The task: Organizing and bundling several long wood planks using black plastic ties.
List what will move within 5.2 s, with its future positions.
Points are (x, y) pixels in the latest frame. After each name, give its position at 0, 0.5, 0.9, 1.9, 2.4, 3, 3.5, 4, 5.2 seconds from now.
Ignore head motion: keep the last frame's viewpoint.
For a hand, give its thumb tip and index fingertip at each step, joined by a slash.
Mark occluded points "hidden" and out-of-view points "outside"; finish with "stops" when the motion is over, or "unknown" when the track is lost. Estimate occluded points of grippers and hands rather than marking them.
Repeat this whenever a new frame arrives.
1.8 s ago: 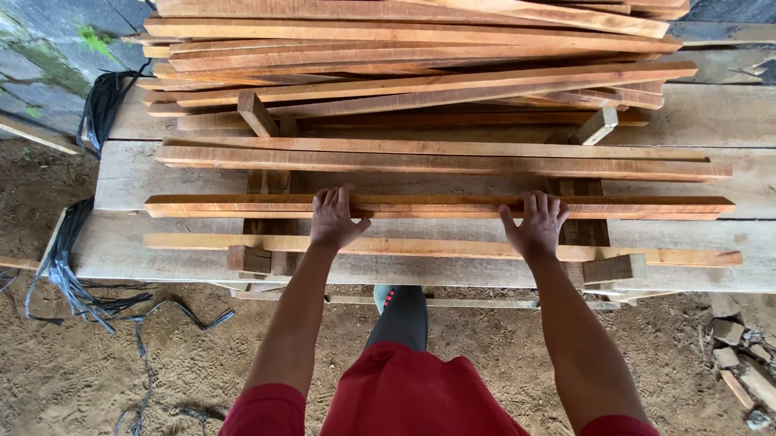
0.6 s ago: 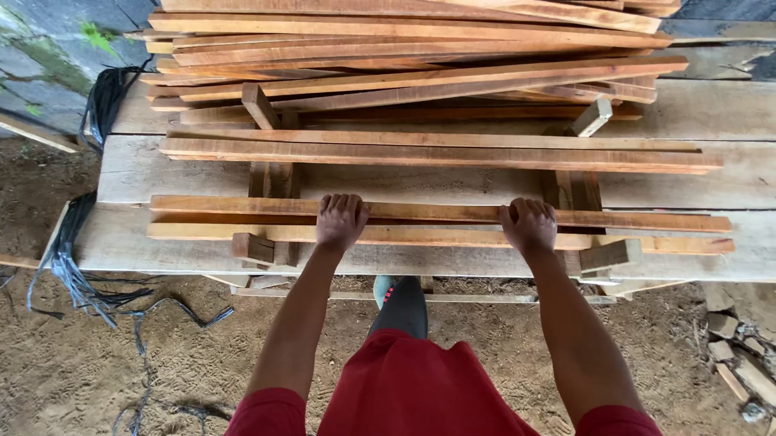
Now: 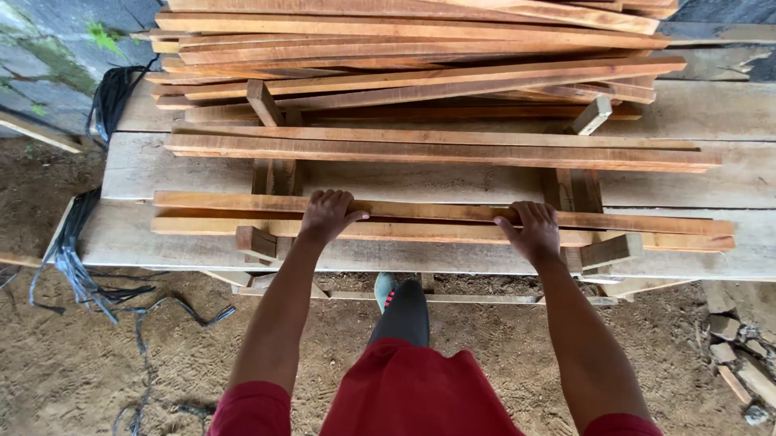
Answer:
long reddish-brown wood planks: (441, 154) (441, 154) (441, 154) (441, 154) (441, 154) (445, 146) (445, 161) (440, 163) (437, 182)
left hand: (365, 213)/(349, 201) (359, 205)/(350, 211) (366, 210)/(357, 213) (348, 243)/(342, 213) (357, 240)/(355, 203) (360, 144)/(360, 142) (356, 164)/(356, 150) (359, 168)/(357, 160) (356, 191)/(354, 183)
right hand: (500, 220)/(513, 208) (501, 215)/(510, 215) (485, 216)/(502, 221) (507, 253)/(516, 224) (493, 212)/(498, 206) (556, 135)/(527, 157) (560, 151)/(543, 161) (556, 161)/(538, 164) (479, 191)/(494, 183)

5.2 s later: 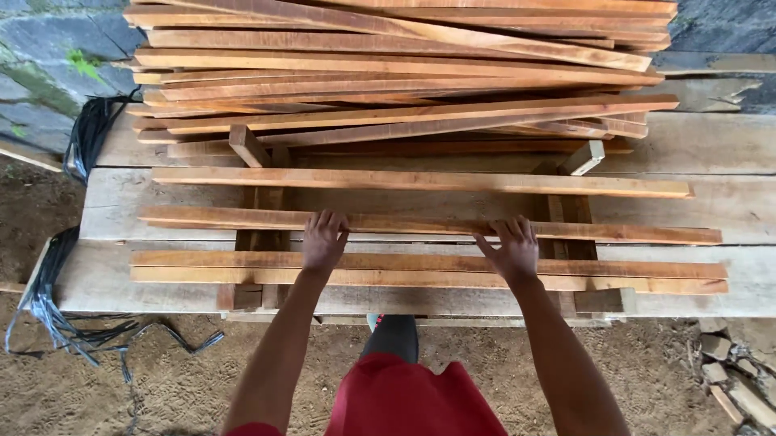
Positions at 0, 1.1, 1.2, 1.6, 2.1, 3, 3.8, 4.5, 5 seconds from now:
long reddish-brown wood planks: (430, 225) (428, 227) (429, 226) (426, 231) (430, 245) (441, 244) (436, 241) stops
left hand: (347, 232)/(344, 226) (350, 226)/(337, 219) (350, 225)/(337, 221) (350, 223)/(338, 219) (353, 236)/(343, 240) (330, 233)/(323, 239) (355, 177)/(350, 172) (357, 189)/(350, 175) (345, 199)/(344, 178)
right hand: (474, 233)/(490, 225) (489, 225)/(498, 229) (487, 224)/(499, 222) (486, 229)/(498, 230) (492, 241)/(502, 245) (513, 232)/(522, 244) (468, 178)/(479, 173) (470, 188)/(488, 178) (478, 200)/(488, 181)

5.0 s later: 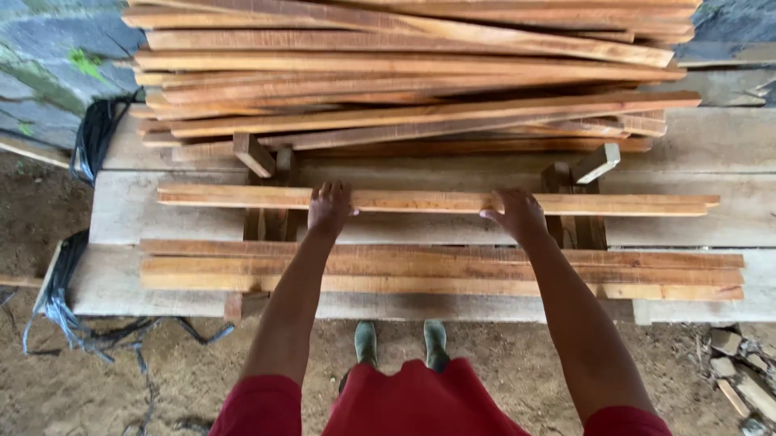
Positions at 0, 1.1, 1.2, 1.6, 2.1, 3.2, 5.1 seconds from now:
long light orange wood planks: (436, 201) (442, 215) (443, 222) (442, 228) (442, 218) stops
left hand: (348, 209)/(346, 189) (346, 216)/(340, 221) (348, 223)/(340, 229) (351, 243)/(343, 230) (354, 273)/(345, 244) (362, 296)/(351, 261) (175, 249)/(169, 225)
right hand: (484, 212)/(494, 191) (488, 224)/(496, 217) (490, 230)/(504, 233) (490, 247)/(501, 236) (485, 270)/(498, 247) (491, 275)/(505, 251) (277, 249)/(290, 225)

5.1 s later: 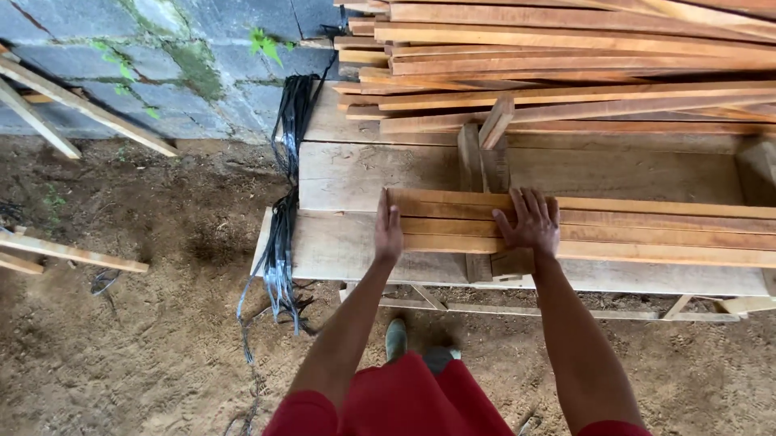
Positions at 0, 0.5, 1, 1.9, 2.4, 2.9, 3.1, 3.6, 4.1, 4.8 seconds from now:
black plastic tie: hidden hidden hidden (285, 245) (410, 195) (384, 188) (360, 198) (444, 247) (502, 164) (465, 199)
left hand: (403, 207)/(385, 187) (396, 219)/(389, 200) (374, 236)/(374, 231) (309, 235)/(295, 240) (401, 228)/(393, 224) (346, 261)/(348, 259) (348, 282)/(346, 277) (429, 276)/(436, 276) (460, 240)/(473, 230) (475, 188)/(472, 191)
right hand: (495, 213)/(512, 189) (501, 215)/(517, 188) (503, 210)/(519, 186) (500, 216)/(516, 190) (423, 157)/(410, 163) (434, 105)/(425, 114) (394, 149)/(392, 156) (473, 164)/(478, 173) (501, 175)/(487, 174) (468, 166)/(466, 165)

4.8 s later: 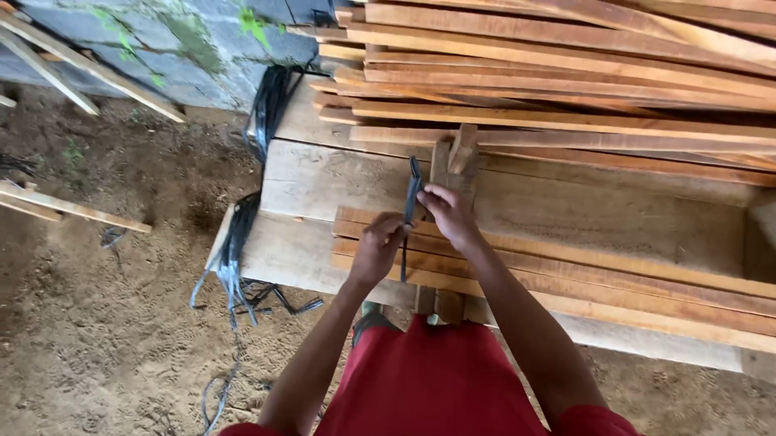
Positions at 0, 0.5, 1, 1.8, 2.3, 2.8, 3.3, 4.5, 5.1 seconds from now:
black plastic tie: (406, 230) (410, 216) (412, 232) (402, 230) (405, 230) (411, 235) (409, 245) (411, 245) (409, 255)
left hand: (410, 225)/(409, 226) (412, 218)/(414, 221) (408, 234)/(412, 243) (394, 217)/(402, 234) (369, 231)/(366, 250) (391, 213)/(395, 237) (395, 234)/(392, 260) (395, 214)/(388, 217) (406, 205)/(411, 231)
right hand: (416, 194)/(420, 188) (422, 213)/(419, 204) (424, 209)/(423, 219) (417, 229)/(407, 220) (421, 196)/(421, 202) (429, 170)/(429, 180) (410, 180)/(411, 197) (406, 183)/(408, 200) (396, 194)/(406, 202)

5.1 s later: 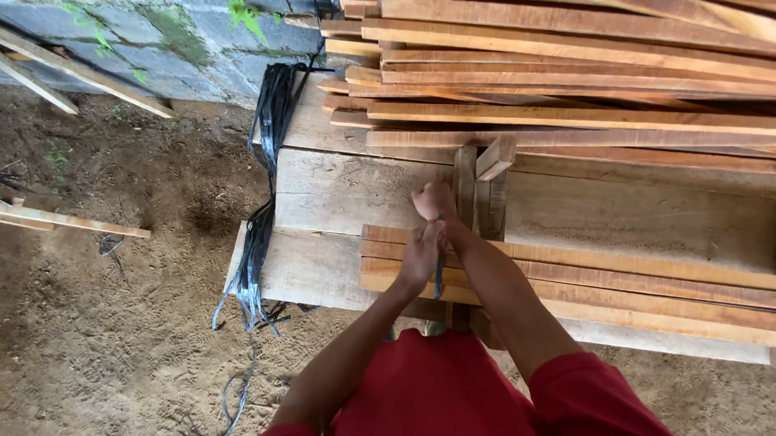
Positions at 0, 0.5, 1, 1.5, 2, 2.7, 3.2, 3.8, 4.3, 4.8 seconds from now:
black plastic tie: (439, 262) (442, 255) (441, 258) (440, 249) (439, 235) (442, 246) (444, 244) (443, 243) (438, 241) (438, 234)
left hand: (440, 217)/(447, 243) (432, 243)/(432, 274) (438, 260)/(436, 278) (407, 258)/(426, 245) (431, 227)/(441, 237) (432, 240)/(439, 268) (432, 224)/(444, 243) (438, 238)/(448, 238) (421, 228)/(430, 229) (429, 231)/(440, 240)
right hand: (416, 196)/(425, 203) (425, 199)/(426, 207) (423, 196)/(425, 208) (419, 192)/(418, 199) (446, 179)/(459, 190) (414, 200)/(425, 205) (425, 192)/(430, 205) (416, 199)/(427, 206) (418, 195)/(426, 205) (418, 192)/(425, 201)

